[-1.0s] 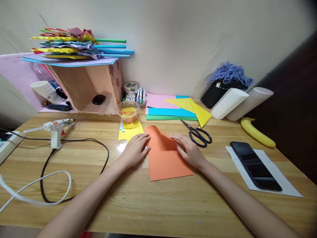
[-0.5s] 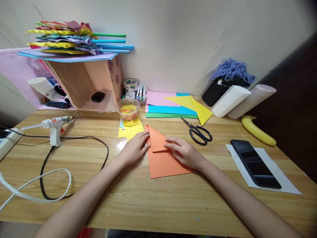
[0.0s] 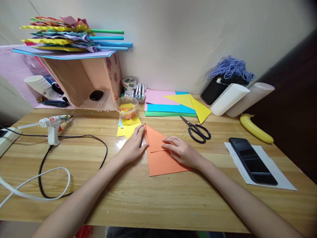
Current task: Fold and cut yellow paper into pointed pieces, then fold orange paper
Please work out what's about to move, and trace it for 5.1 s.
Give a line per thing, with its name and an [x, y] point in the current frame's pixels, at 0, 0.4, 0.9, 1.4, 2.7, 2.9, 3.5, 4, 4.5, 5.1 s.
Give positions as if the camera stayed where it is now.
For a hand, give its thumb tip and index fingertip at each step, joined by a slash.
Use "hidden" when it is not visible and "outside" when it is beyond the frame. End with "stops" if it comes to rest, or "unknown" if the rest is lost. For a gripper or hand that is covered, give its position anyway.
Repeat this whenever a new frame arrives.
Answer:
left hand: [148, 143]/[148, 127] [148, 144]/[151, 129] [152, 144]/[152, 129] [155, 145]/[156, 129] [156, 146]/[160, 132] [155, 146]/[159, 132] [155, 144]/[159, 132] [154, 139]/[148, 128] [149, 134]/[149, 128] [149, 134]/[149, 128]
right hand: [171, 150]/[162, 148] [170, 150]/[162, 149] [170, 150]/[161, 149] [170, 149]/[162, 148] [165, 150]/[161, 140] [171, 151]/[167, 143] [192, 159]/[184, 153] [160, 136]/[156, 133] [148, 126]/[149, 128] [148, 127]/[150, 129]

